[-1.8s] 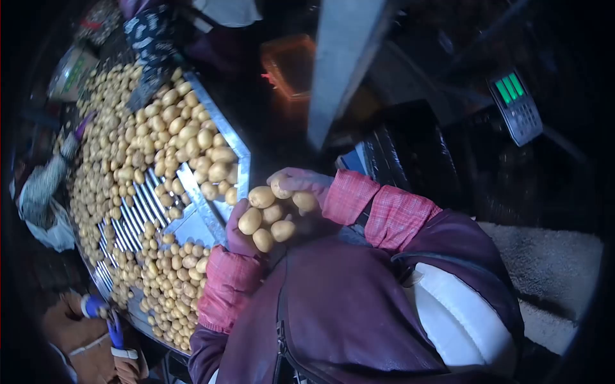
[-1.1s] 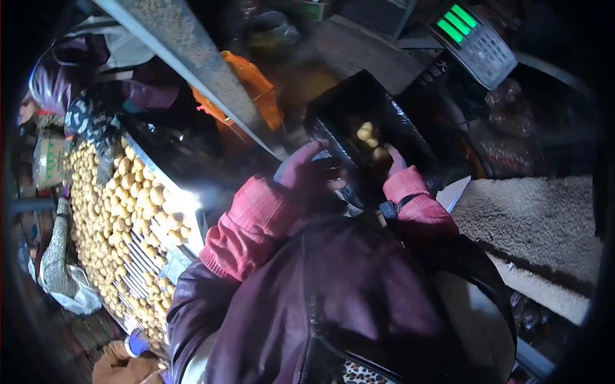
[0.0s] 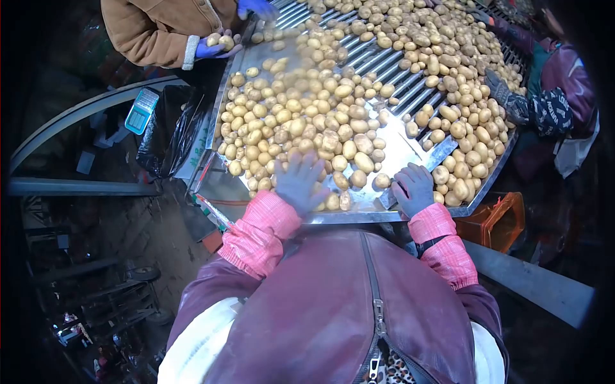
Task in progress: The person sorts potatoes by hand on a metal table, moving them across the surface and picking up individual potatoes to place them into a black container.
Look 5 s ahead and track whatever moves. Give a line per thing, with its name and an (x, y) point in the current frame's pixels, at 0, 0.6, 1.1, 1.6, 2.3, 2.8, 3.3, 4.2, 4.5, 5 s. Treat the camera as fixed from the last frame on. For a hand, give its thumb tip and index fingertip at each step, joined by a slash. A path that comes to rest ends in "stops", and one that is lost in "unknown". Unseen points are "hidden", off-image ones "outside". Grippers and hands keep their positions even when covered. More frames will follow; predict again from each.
handful of potatoes: hidden hidden hidden hidden hidden (289, 202) (301, 211) (259, 230) stops
yellow potato: hidden hidden hidden hidden (334, 149) (355, 179) (343, 166) hidden hidden hidden
left hand: (326, 193)/(321, 163) (285, 134)/(276, 116) (324, 176)/(316, 143) (288, 187)/(264, 166) (296, 196)/(292, 182) (280, 186)/(293, 183) (290, 190)/(303, 179) (242, 215)/(258, 210) stops
right hand: (395, 186)/(398, 178) (396, 184)/(398, 176) (396, 185)/(396, 174) (352, 171)/(341, 162) (338, 129)/(330, 120) (360, 183)/(345, 164) (349, 169)/(338, 153) (313, 179)/(294, 170) (319, 178)/(301, 168) (289, 176)/(278, 170)

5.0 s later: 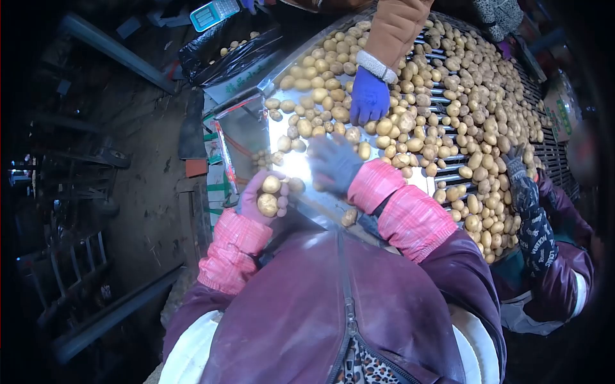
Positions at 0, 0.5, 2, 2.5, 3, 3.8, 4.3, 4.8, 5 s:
handful of potatoes: (269, 196) (289, 186) (324, 186) (325, 184) (315, 177) (318, 179) (326, 184) stops
yellow potato: hidden hidden hidden hidden hidden (390, 162) (439, 294) hidden hidden
left hand: (258, 172)/(279, 177) (284, 162)/(301, 169) (320, 154)/(345, 165) (316, 155)/(341, 163) (301, 149)/(318, 156) (308, 151)/(329, 160) (327, 153)/(345, 168) (332, 154)/(351, 175) (328, 153)/(347, 175)
right hand: (323, 167)/(317, 155) (357, 209)/(344, 197) (384, 183)/(381, 165) (377, 181)/(378, 164) (380, 211)/(396, 183) (383, 169)/(391, 152) (439, 295)/(444, 287) (402, 284)/(399, 278) (408, 247)/(416, 229)

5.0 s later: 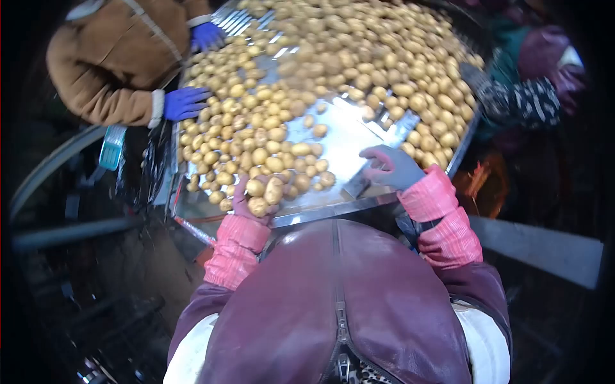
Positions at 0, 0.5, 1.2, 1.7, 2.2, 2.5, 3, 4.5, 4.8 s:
handful of potatoes: (263, 196) (251, 218) (259, 209) (258, 206) (259, 198) (260, 198) (261, 197) (440, 261) (461, 310)
left hand: (239, 174)/(267, 174) (223, 202)/(251, 194) (258, 196)/(261, 189) (238, 188)/(263, 184) (238, 183)/(261, 180) (239, 182)/(261, 178) (236, 182)/(261, 176) (446, 236)/(445, 251) (473, 313)/(471, 308)
right hand: (366, 179)/(362, 159) (273, 186)/(259, 168) (275, 135)/(267, 126) (288, 117)/(277, 117) (285, 97)/(283, 76) (289, 136)/(280, 118) (283, 79)/(271, 65) (462, 260)/(449, 252) (468, 313)/(464, 302)

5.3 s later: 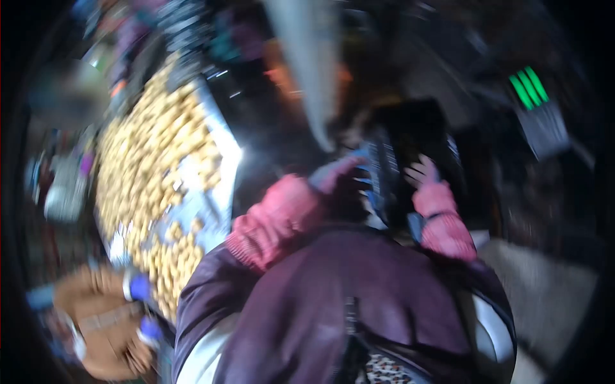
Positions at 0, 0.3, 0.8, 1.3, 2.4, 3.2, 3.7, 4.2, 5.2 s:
pair of round potatoes: hidden hidden hidden hidden hidden (198, 297) (187, 290) (187, 288) (200, 274)
pair of large potatoes: hidden hidden hidden hidden hidden hidden (146, 215) (144, 221) (172, 203)
left hand: (359, 158)/(369, 162) (280, 185)/(288, 178) (219, 272)/(202, 268) (212, 288)/(197, 283) (203, 312)/(199, 314) (179, 297)/(184, 281) (173, 286)/(178, 276) (174, 285)/(179, 274) (184, 267)/(194, 259)
right hand: (429, 161)/(421, 156) (324, 139)/(319, 131) (193, 237)/(184, 234) (173, 244)/(167, 243) (179, 240)/(169, 242) (176, 287)/(167, 286) (152, 220)/(141, 209) (132, 212)/(142, 225) (158, 178)/(162, 201)

